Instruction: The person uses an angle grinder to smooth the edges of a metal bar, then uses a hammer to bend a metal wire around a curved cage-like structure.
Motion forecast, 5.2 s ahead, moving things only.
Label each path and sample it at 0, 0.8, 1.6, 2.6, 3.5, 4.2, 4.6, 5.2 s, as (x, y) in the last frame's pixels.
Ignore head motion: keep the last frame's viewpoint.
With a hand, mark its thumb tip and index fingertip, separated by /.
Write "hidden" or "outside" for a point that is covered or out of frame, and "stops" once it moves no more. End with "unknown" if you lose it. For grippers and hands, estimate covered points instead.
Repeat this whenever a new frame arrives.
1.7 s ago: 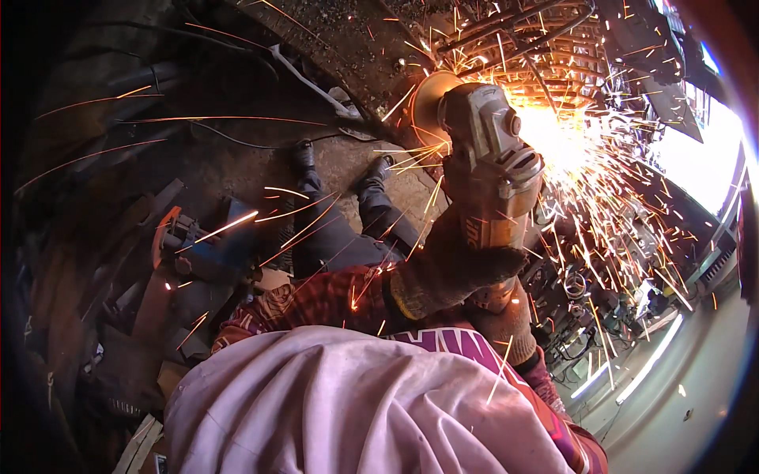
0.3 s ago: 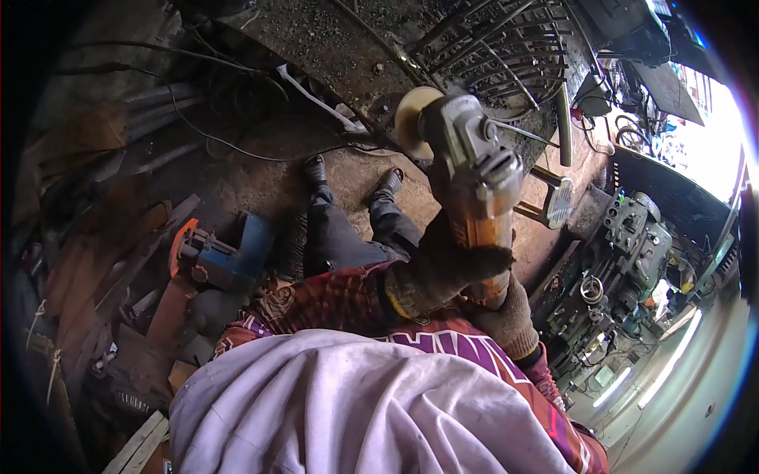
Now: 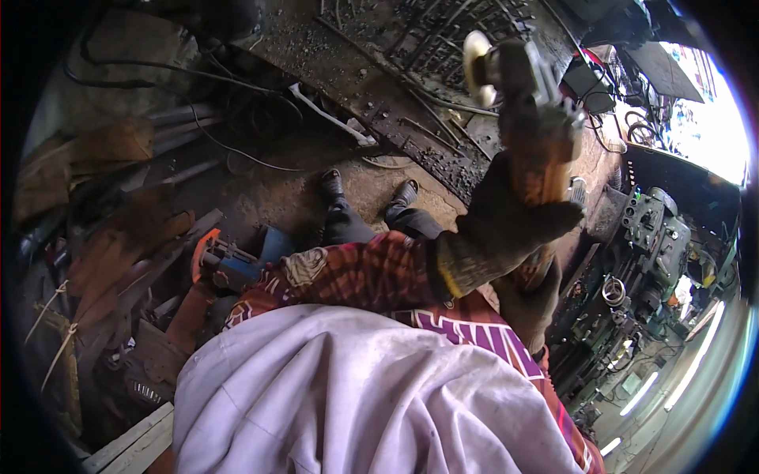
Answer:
orange angle grinder: (534, 142) (596, 91) (558, 37) stops
steel-handled hammer: hidden (574, 80) (574, 80) (574, 80) (535, 68) (621, 97) (528, 92) (489, 113)
curved T-shaped metal bar: hidden hidden hidden (561, 59) (267, 34) (297, 46) stops
left hand: (582, 221)/(550, 143) (611, 148)/(586, 118) (526, 174)/(502, 142) (569, 144)/(552, 110) (246, 18)/(248, 17) (312, 56)/(318, 16) (306, 61)/(304, 34) (291, 53)/(283, 22)
right hand: (501, 269)/(533, 244) (568, 173)/(573, 161) (567, 60)/(564, 60) (577, 132)/(576, 116) (531, 102)/(534, 104) (578, 129)/(593, 124) (509, 141)/(513, 127) (492, 154)/(500, 131)

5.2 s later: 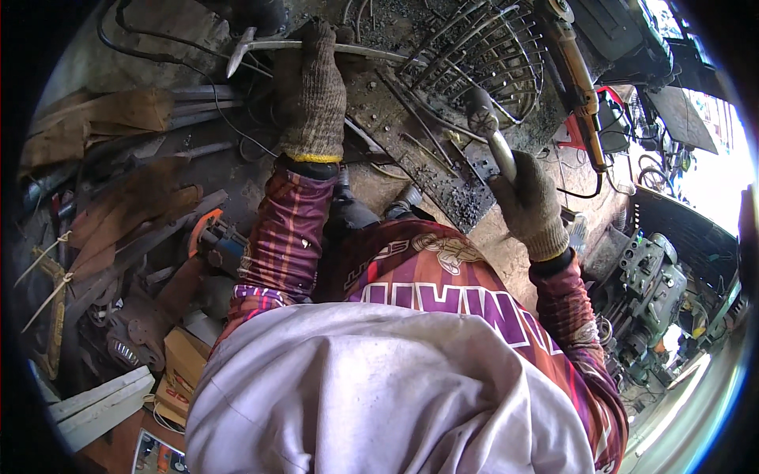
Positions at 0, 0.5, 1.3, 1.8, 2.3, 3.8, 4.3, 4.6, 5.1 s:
steel-handled hammer: (495, 140) (482, 145) (446, 125) (434, 137) (434, 149) (495, 183) (477, 164) (508, 184) (508, 184)
curved T-shaped metal bar: (326, 47) (335, 32) (348, 28) (352, 28) (352, 29) (295, 35) (299, 86) (478, 188) (518, 155)
left hand: (319, 56)/(316, 26) (331, 18)/(331, 23) (341, 17)/(347, 21) (351, 22)/(357, 18) (345, 27)/(350, 12) (280, 22)/(291, 19) (319, 144)/(315, 131) (462, 218)/(478, 187) (381, 88)/(368, 58)
right hand: (492, 179)/(504, 158) (483, 184)/(493, 159) (465, 157)/(471, 127) (452, 168)/(458, 141) (457, 171)/(465, 151) (495, 216)/(510, 194) (482, 198)/(497, 168) (509, 238)/(545, 174) (556, 194)/(541, 180)

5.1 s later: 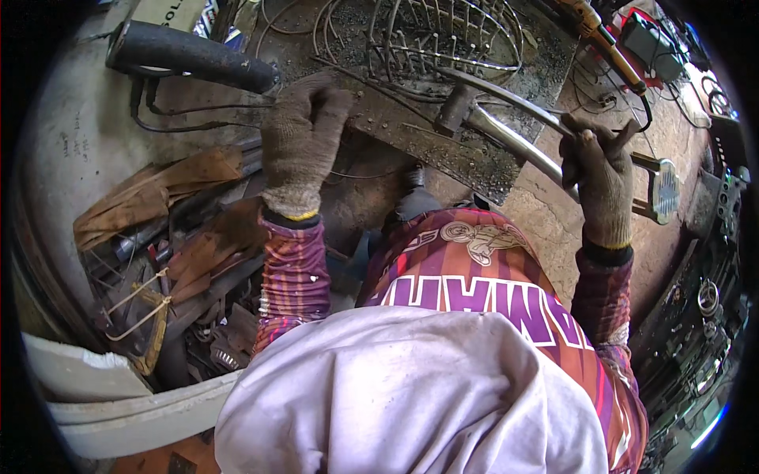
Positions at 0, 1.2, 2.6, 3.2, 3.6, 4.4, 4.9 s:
curved T-shaped metal bar: (522, 103) (443, 101) (446, 100) (444, 104) (500, 124) (544, 135) (545, 142)
left hand: (352, 96)/(334, 77) (378, 83)/(375, 65) (381, 74)/(380, 66) (381, 73)/(384, 60) (388, 94)/(365, 56) (369, 59)/(324, 31) (398, 85)/(374, 55)
right hand: (579, 130)/(561, 121) (480, 119)/(462, 112) (477, 116)/(464, 108) (467, 124)/(467, 108) (544, 179)/(538, 163) (596, 205)/(569, 188) (594, 213)/(568, 202)

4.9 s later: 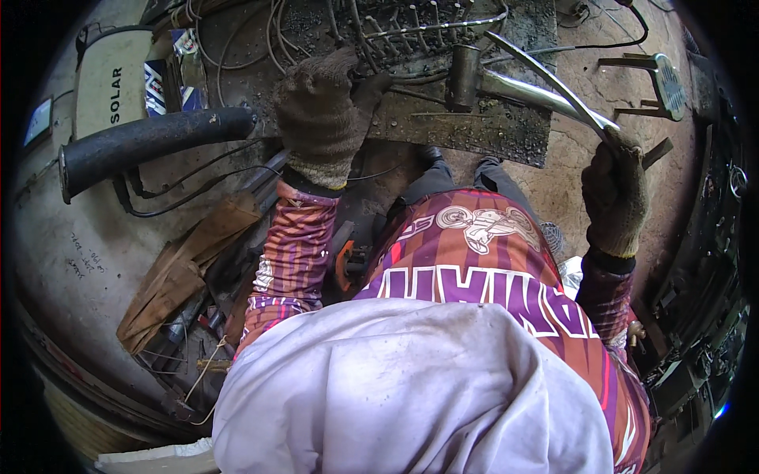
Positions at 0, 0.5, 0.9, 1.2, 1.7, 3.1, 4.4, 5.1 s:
curved T-shaped metal bar: (560, 85) (589, 84) (623, 69) (623, 40) (633, 42) outside outside (363, 195)
left hand: (386, 77)/(347, 55) (318, 91)/(297, 87) (310, 90)/(299, 87) (375, 114)/(357, 113) (550, 134)/(553, 102) (634, 22)/outside outside (455, 309)/(364, 293)
right hand: (632, 147)/(603, 143) (656, 156)/(627, 129) (686, 143)/(663, 119) (691, 112)/(666, 89) (685, 84)/(671, 79) (590, 19)/outside outside (519, 142)/(477, 130)

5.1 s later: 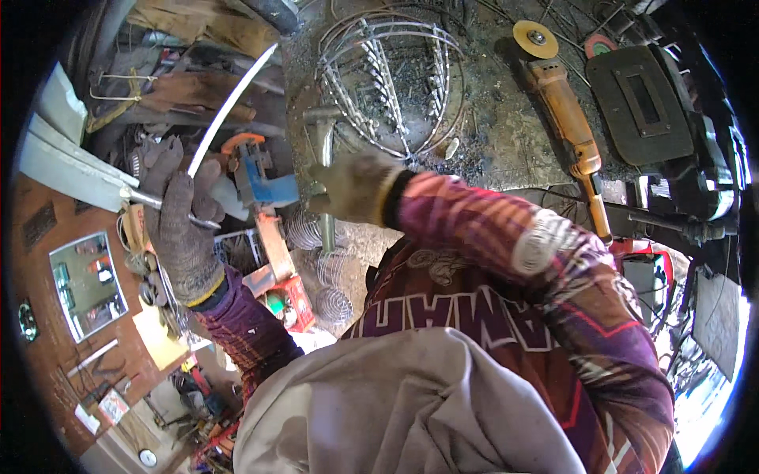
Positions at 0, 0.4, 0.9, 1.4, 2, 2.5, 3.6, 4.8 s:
orange angle grinder: (563, 116) (563, 116) (563, 116) (563, 116) (563, 116) (563, 116) (563, 116) (589, 95)
steel-handled hammer: (325, 166) (324, 160) (529, 90) (571, 90) (526, 46) (544, 85) (551, 78) (512, 126)
curved T-shaped metal bar: (217, 124) (224, 131) (275, 151) (494, 160) (461, 61) outside outside outside
left hand: (181, 177)/(183, 146) (175, 176)/(176, 155) (162, 187)/(173, 148) (455, 151)/(465, 104) (433, 12)/outside outside outside outside
right hand: (321, 204)/(324, 176) (306, 196)/(320, 185) (507, 210)/(472, 137) (548, 198)/(547, 174) (502, 137)/(503, 125) (541, 171)/(543, 112) (554, 122)/(569, 108) (573, 110)/(597, 95)

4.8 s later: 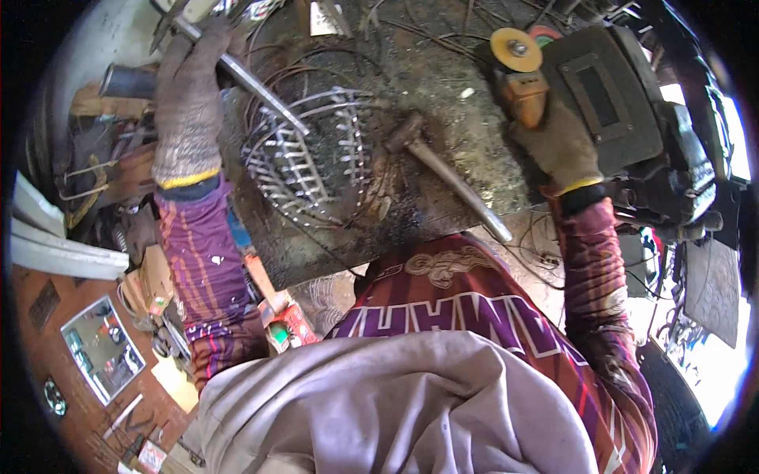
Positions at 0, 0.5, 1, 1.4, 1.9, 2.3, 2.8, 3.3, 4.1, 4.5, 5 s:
orange angle grinder: (530, 101) (539, 133) stops
steel-handled hammer: (445, 172) (445, 172) (428, 165) (431, 165) (441, 145) (411, 146) (437, 136) (461, 134) (451, 135) (463, 153) (475, 138)
curved T-shaped metal bar: (243, 77) (312, 41) (334, 78) (331, 78) (327, 80) (322, 77) (340, 83) (351, 100) (354, 104) (354, 98) (333, 46)
left hand: (216, 34)/(225, 23) outside (348, 44)/(340, 51) (334, 57)/(339, 65) (327, 50)/(329, 52) (322, 40)/(320, 43) (342, 39)/(338, 47) (346, 49)/(342, 57) (348, 54)/(343, 61) (350, 52)/(343, 60) (316, 12)/(316, 14)
right hand: (512, 125)/(541, 96) (462, 180)/(475, 135) (442, 190)/(449, 164) (445, 188)/(441, 170) (443, 168)/(438, 153) (410, 166)/(413, 142) (436, 152)/(430, 146) (454, 146)/(446, 136) (443, 151)/(436, 145) (456, 172)/(461, 154) (481, 166)/(491, 142)

